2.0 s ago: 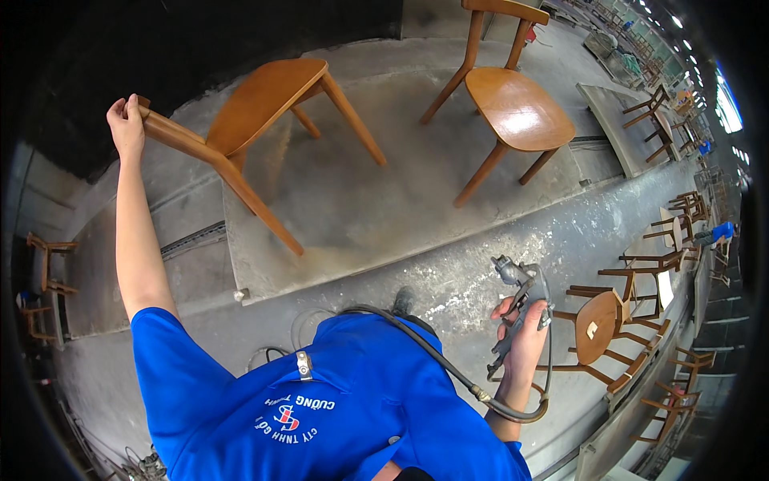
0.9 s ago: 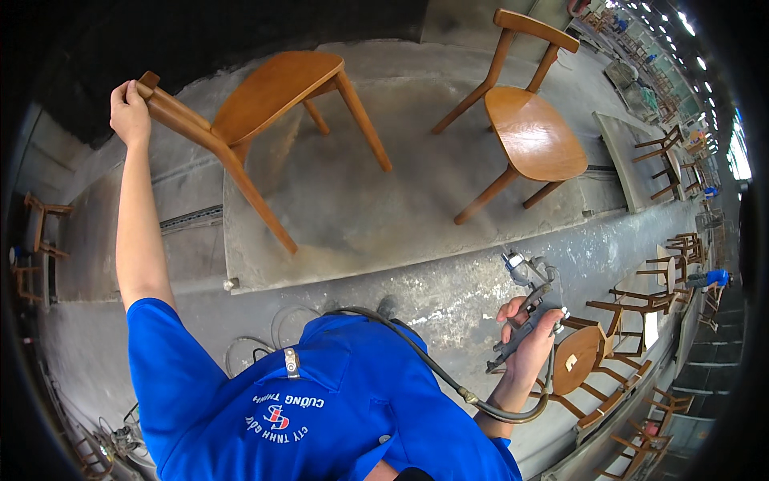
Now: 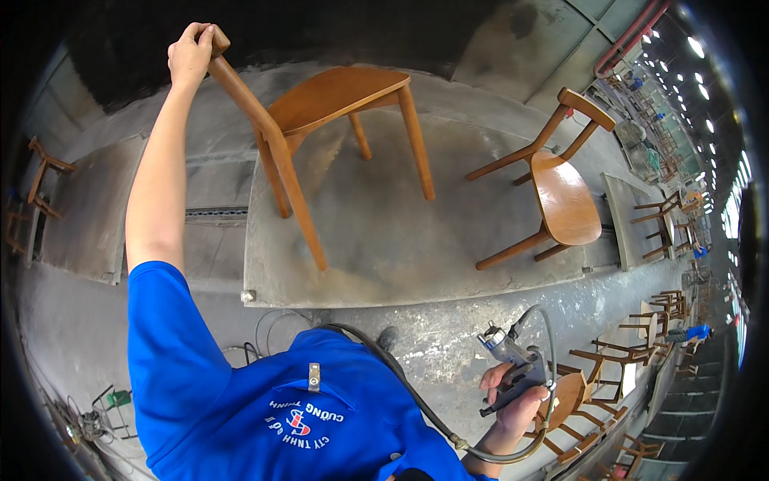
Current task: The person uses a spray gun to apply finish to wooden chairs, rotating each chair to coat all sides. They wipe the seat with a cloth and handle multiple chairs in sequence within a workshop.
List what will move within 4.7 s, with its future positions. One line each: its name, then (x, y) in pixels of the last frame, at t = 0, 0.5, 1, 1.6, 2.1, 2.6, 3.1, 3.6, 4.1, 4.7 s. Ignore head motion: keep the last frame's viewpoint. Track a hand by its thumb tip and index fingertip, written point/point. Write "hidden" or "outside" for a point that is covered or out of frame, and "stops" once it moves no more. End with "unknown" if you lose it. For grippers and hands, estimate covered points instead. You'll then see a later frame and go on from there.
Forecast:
wooden chair: (324, 106) (300, 105) (306, 95) (315, 83) (349, 83) (343, 99) (330, 95) (299, 105) (278, 105) (301, 93)
metal spray gun: (519, 364) (503, 373) (505, 375) (511, 345) (515, 323) (424, 233) (455, 295) (524, 192) (515, 238) (443, 254)
dark spray gun hose: (415, 397) (385, 407) (393, 404) (388, 391) (388, 379) (368, 291) (393, 323) (467, 256) (444, 286) (397, 309)
right hand: (551, 397)/(519, 349) (536, 400)/(488, 381) (537, 391)/(484, 393) (546, 386)/(501, 350) (527, 346)/(490, 335) (431, 245)/(410, 242) (462, 298)/(447, 299) (544, 199)/(510, 204) (523, 237)/(506, 244) (455, 256)/(435, 274)

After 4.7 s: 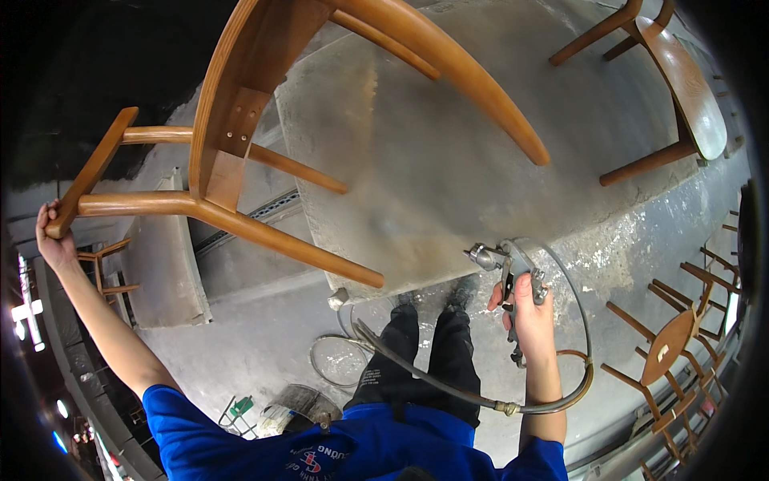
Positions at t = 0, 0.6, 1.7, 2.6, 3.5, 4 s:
metal spray gun: (511, 267) (470, 354) (552, 435) hidden hidden hidden
dark spray gun hose: (439, 385) (419, 390) (471, 473) outside outside outside
right hand: (527, 276)/(502, 295) (488, 366)/(465, 369) (561, 450)/(536, 440) unknown

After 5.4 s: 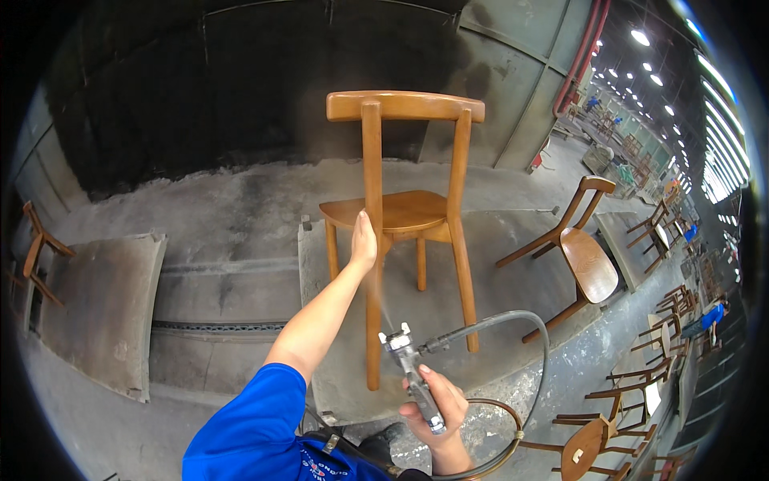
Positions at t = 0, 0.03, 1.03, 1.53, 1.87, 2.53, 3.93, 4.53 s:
wooden chair: (394, 213) (394, 212) (398, 210) (405, 213) (410, 219) (433, 276) (461, 269) (461, 269)
metal spray gun: (411, 370) (408, 369) (508, 388) (510, 428) outside outside outside (573, 450)
dark spray gun hose: (379, 463) (379, 461) (400, 470) (384, 475) outside outside outside outside
left hand: (361, 211)/(367, 206) (362, 211)/(368, 206) (362, 207)/(373, 207) (379, 214)/(378, 208) (387, 221)/(382, 213) (446, 333)/(419, 310) (401, 480)/outside (481, 464)/(471, 477)
right hand: (392, 408)/(424, 368) (391, 407)/(422, 366) (486, 427)/(515, 386) (489, 448)/(508, 426) outside outside outside (584, 447)/(566, 456)

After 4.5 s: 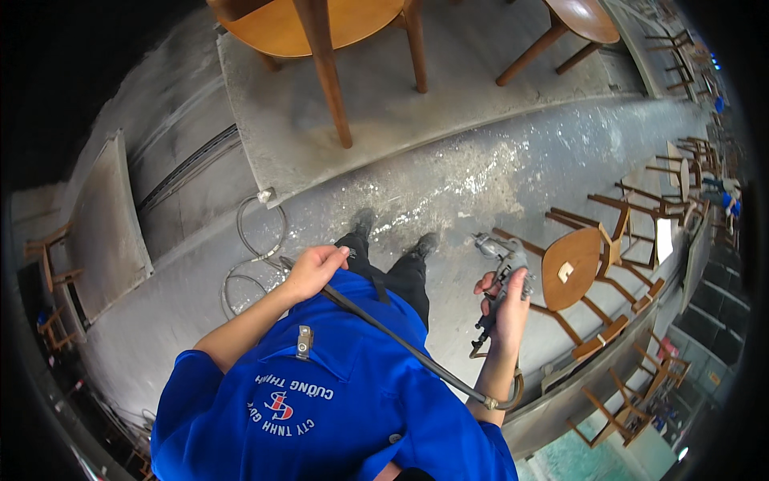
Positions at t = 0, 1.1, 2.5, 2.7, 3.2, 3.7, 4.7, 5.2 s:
wooden chair: (318, 22) (318, 22) (318, 22) (318, 22) (318, 22) (318, 22) outside outside
metal spray gun: (507, 265) hidden hidden hidden (686, 95) (629, 104) (639, 120) (641, 158)
dark spray gun hose: (396, 339) outside (639, 189) (623, 182) (617, 199) (601, 221) (515, 177) (488, 185)
left hand: (346, 252)/(343, 270) (551, 345)/(519, 352) (487, 165)/(484, 179) (447, 198)/(448, 213) (446, 223)/(452, 239) (448, 265)/(458, 279) (290, 33)/(310, 25) (323, 7)/(339, 2)

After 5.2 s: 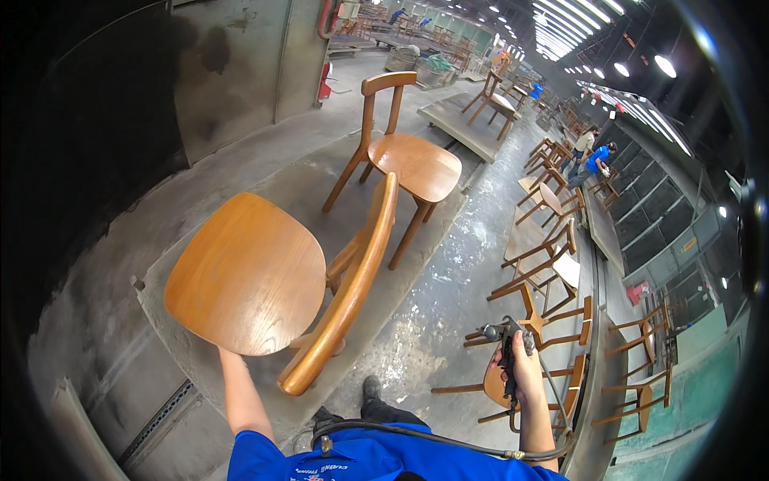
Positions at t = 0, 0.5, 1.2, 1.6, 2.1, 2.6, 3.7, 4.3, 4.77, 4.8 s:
wooden chair: (252, 277) (217, 346) (267, 298) (295, 288) (295, 288) (295, 288) (295, 288) (295, 288) (294, 274) (294, 274)
metal spray gun: (507, 339) (483, 316) (545, 329) (574, 345) (505, 325) (497, 333) (477, 376) (501, 373) (528, 387) (535, 387)
dark spray gun hose: (421, 437) (430, 426) (479, 418) (470, 420) (474, 426) (480, 429) (482, 449) (464, 438) (441, 443) (440, 442)
left hand: (215, 311)/(224, 300) (213, 385)/(219, 378) (308, 309)/(315, 309) (387, 398)/(388, 408) (371, 432)/(380, 444) (375, 440)/(384, 453) (389, 458)/(398, 470) (279, 410)/(297, 408) (213, 296)/(231, 286) (213, 297)/(231, 286)
right hand: (519, 330)/(503, 345) (494, 305)/(477, 318) (557, 337)/(537, 345) (595, 364)/(559, 339) (511, 329)/(500, 344) (503, 332)/(494, 345) (481, 373)/(475, 387) (503, 378)/(495, 375) (547, 406)/(522, 385) (554, 409)/(528, 386)

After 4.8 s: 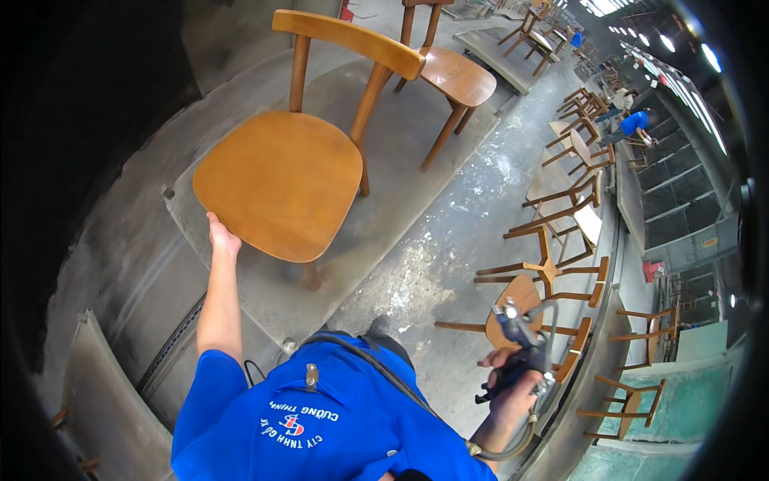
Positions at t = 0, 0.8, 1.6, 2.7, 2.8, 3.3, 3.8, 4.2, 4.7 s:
wooden chair: (280, 183) (238, 232) (318, 172) (332, 167) (334, 164) (337, 163) (343, 158) (347, 156) (353, 153)
metal spray gun: (524, 343) (533, 241) (512, 248) (469, 245) (462, 239) (443, 241) (483, 221) (478, 225) (509, 195)
dark spray gun hose: (402, 385) (456, 344) (443, 338) (421, 327) (415, 326) (413, 324) (422, 320) (427, 313) (432, 303)
left hand: (207, 212)/(226, 201) (173, 299)/(180, 288) (336, 245)/(323, 228) (352, 238)/(360, 208) (355, 238)/(358, 207) (360, 237)/(360, 207) (362, 231)/(362, 204) (363, 230)/(363, 202) (366, 227)/(366, 199)
right hand: (539, 377)/(518, 338) (550, 252)/(517, 255) (531, 263)/(504, 258) (497, 276)/(467, 230) (483, 274)/(455, 228) (472, 277)/(445, 227) (496, 250)/(477, 216) (498, 252)/(477, 217) (516, 221)/(502, 203)

